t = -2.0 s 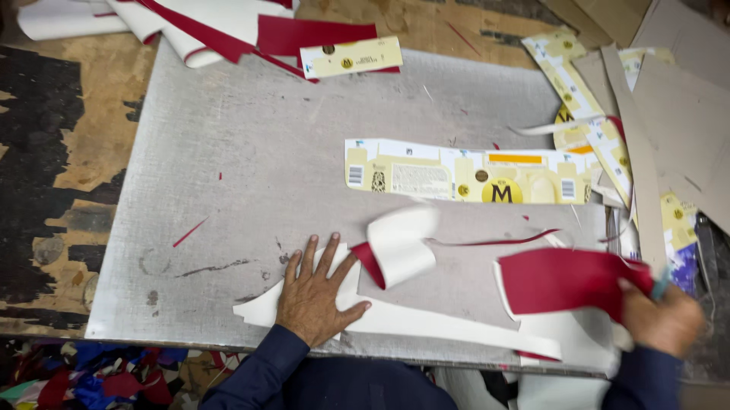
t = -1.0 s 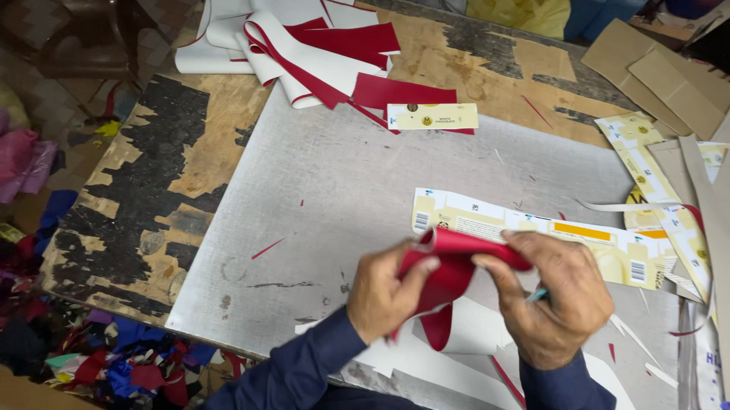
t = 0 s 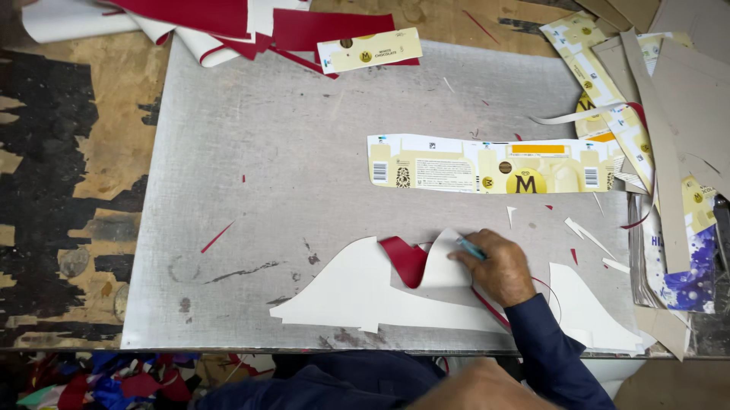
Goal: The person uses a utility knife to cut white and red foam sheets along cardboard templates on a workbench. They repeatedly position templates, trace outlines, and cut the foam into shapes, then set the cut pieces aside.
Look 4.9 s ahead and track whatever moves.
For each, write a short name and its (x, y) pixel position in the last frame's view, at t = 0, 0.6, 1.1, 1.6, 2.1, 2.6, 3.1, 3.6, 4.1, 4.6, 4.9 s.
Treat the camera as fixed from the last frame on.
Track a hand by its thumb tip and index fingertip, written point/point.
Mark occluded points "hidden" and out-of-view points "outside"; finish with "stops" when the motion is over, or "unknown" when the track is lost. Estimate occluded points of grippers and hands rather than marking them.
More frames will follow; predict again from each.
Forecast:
teal utility knife: (470, 248) (702, 281) (509, 274) (526, 262) (517, 243) (515, 267) (523, 279) (535, 296) (512, 294) stops
small yellow rectangular cardboard template: (370, 50) (370, 50) (370, 50) (370, 50) (370, 50) (370, 50) (375, 49) (475, 263) (469, 260) (466, 258) (472, 260)
irregular white and red foam offcut with narrow strip: (382, 294) (408, 283) (339, 232) (398, 242) (391, 235) (391, 243) (393, 260) (384, 285) (389, 292) (386, 287) (391, 287)
left hand: outside/(582, 396) (256, 302)/(240, 304) (214, 176)/(199, 168) (344, 332)/(326, 290) (339, 335)/(334, 305) (346, 95)/(352, 66) (348, 57)/(357, 27) (436, 265)/(449, 244) (415, 276)/(420, 222) (397, 276)/(408, 257) (391, 274)/(411, 263)
right hand: (451, 256)/(462, 242) (644, 253)/(637, 252) (482, 273)/(480, 273) (506, 247)/(520, 243) (503, 230)/(520, 227) (511, 246)/(529, 242) (525, 279)/(534, 264) (537, 289)/(536, 264) (509, 288)/(511, 271) stops

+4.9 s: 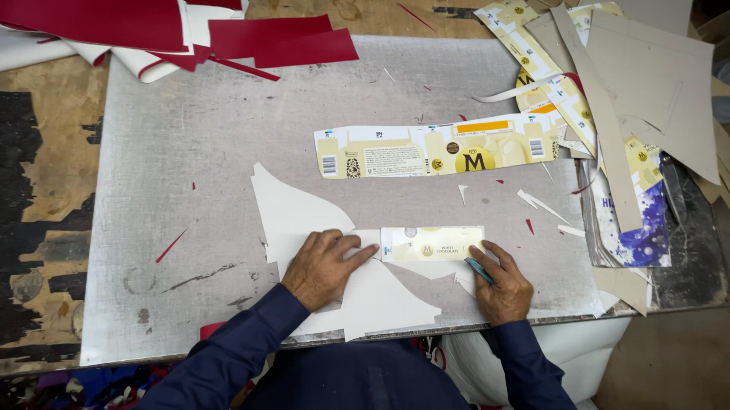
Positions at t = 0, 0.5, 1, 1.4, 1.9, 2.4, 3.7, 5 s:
teal utility knife: (479, 271) (595, 130) (422, 271) (389, 251) hidden hidden (524, 301) hidden
small yellow rectangular cardboard template: (432, 244) (434, 244) (434, 244) (444, 245) (437, 248) (432, 248) (269, 76) (269, 76)
irregular white and red foam offcut with narrow strip: (354, 279) (353, 248) (359, 275) (359, 275) (359, 275) (359, 275) (324, 248) (394, 238)
left hand: (353, 267)/(372, 254) (367, 289)/(372, 274) (389, 223)/(405, 219) (402, 237)/(435, 239) (411, 241)/(430, 240) (410, 243)/(419, 241) (284, 215)/(285, 178) (297, 237)/(284, 239)
right hand: (472, 264)/(473, 247) (558, 131)/(565, 136) (424, 260)/(421, 241) (386, 251)/(390, 230) (424, 275)/(405, 262) (497, 273)/(469, 261) (493, 315)/(503, 290) unknown

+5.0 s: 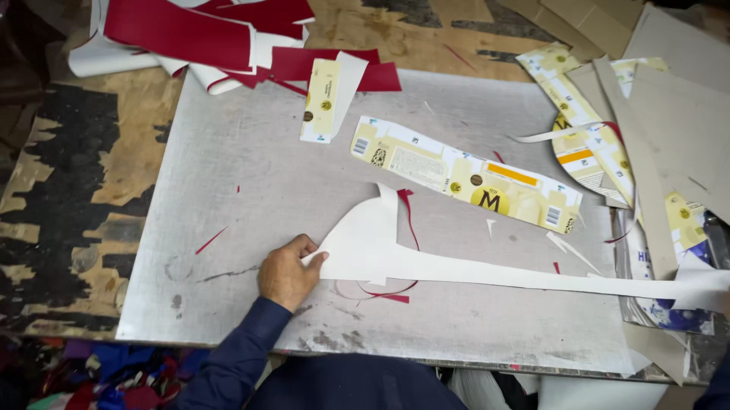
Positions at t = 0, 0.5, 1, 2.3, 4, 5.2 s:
teal utility knife: hidden (461, 297) (463, 294) (393, 254) (509, 267) (665, 184)
small yellow rectangular cardboard template: (321, 100) (321, 100) (320, 87) (326, 253) (254, 228) (342, 87)
long yellow Magnum cardboard template: (465, 175) (465, 175) (465, 175) (465, 175) (465, 175) (624, 159)
irregular white and red foam offcut with narrow strip: (416, 264) (418, 273) (418, 271) (442, 276) hidden hidden
left hand: (323, 251)/(312, 251) (301, 221)/(291, 211) (333, 120)/(306, 100) (323, 299)/(310, 274) outside/(467, 383) (352, 87)/(324, 56)

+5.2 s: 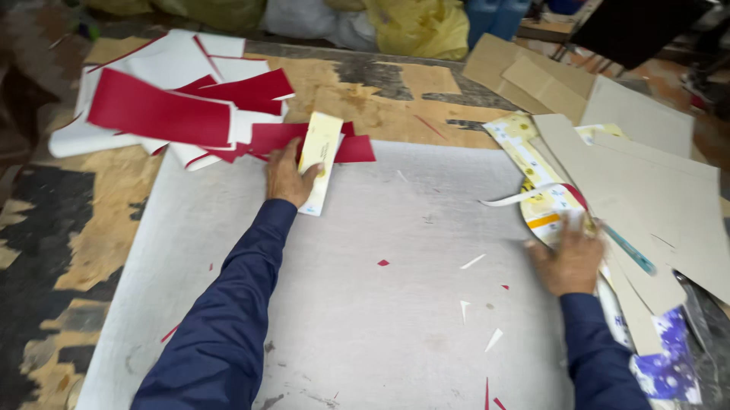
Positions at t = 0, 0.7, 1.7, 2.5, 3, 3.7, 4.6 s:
left hand: (327, 163)/(300, 135) outside outside/(429, 362) outside/(393, 365) outside/(446, 376) outside outside
right hand: (522, 241)/(571, 204) outside outside outside outside outside outside

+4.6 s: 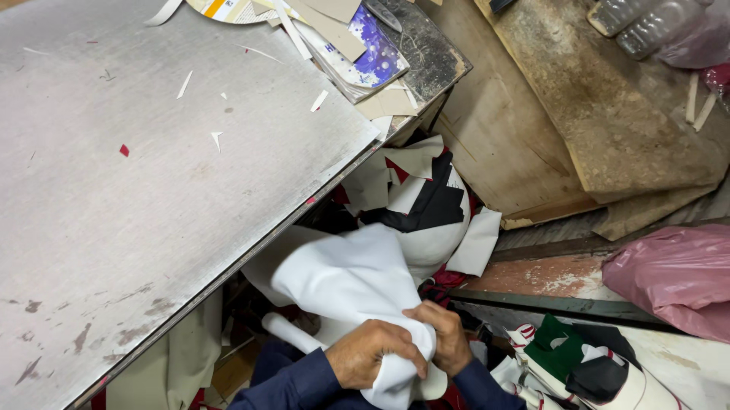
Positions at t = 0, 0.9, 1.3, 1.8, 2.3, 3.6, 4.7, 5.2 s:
large white foam sheet: (348, 290) (428, 205) (434, 192) (434, 192) (434, 192) (434, 192) hidden hidden
large red and white foam sheet: hidden hidden hidden (366, 280) (339, 258) (162, 173) (462, 181) (279, 238)
tapered red and white foam panel: hidden hidden hidden hidden hidden (44, 185) (62, 188) (62, 190)
left hand: (415, 376)/(424, 376) (371, 165)/(343, 127) (346, 203)/(312, 171) (364, 172)/(342, 135) (318, 250)/(329, 208) (91, 242)/(12, 250) (120, 257)/(83, 246) (144, 263)/(132, 248)
right hand: (407, 332)/(408, 312) (442, 174)/(440, 156) (375, 140)/(371, 128) (386, 251)/(379, 253) (323, 197)/(289, 188) (202, 249)/(209, 172) (514, 142)/(537, 114) (211, 189)/(180, 133)

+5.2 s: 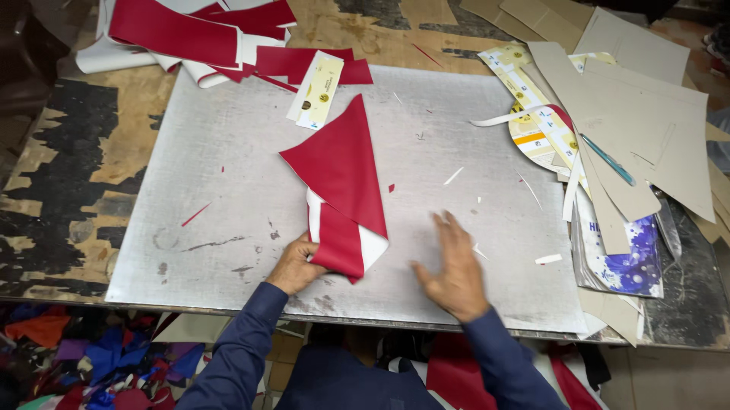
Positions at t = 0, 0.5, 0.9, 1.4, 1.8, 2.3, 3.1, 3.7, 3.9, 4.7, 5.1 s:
teal utility knife: (608, 159) (608, 159) (608, 159) (608, 159) (608, 159) (608, 159) (608, 159) (608, 159) (608, 159) (583, 153) (452, 204)
small yellow rectangular cardboard template: (321, 91) (321, 91) (321, 91) (321, 91) (323, 94) (329, 91) (408, 179) (414, 180) (414, 179) (414, 173) (417, 183)
tapered red and white foam panel: (340, 182) (373, 203) (379, 210) (348, 213) (346, 217) (349, 217) (359, 225) stops
left hand: (339, 267)/(343, 252) (266, 240)/(283, 244) (285, 252)/(288, 242) (189, 175)/(211, 178) (320, 124)/(297, 93) (331, 128)/(312, 109) (382, 188)/(376, 170) (383, 202)/(380, 185) (381, 201)/(380, 184) (373, 185)/(382, 174) (394, 179)/(418, 177)
right hand: (423, 263)/(444, 218) (449, 235)/(470, 220) (481, 201)/(505, 180) (465, 253)/(476, 241) (471, 255)/(475, 253) (472, 260)/(474, 254) (440, 196)/(440, 179) (456, 193)/(453, 180) (456, 192)/(453, 179) (592, 157)/(595, 148) (458, 213)/(455, 200)

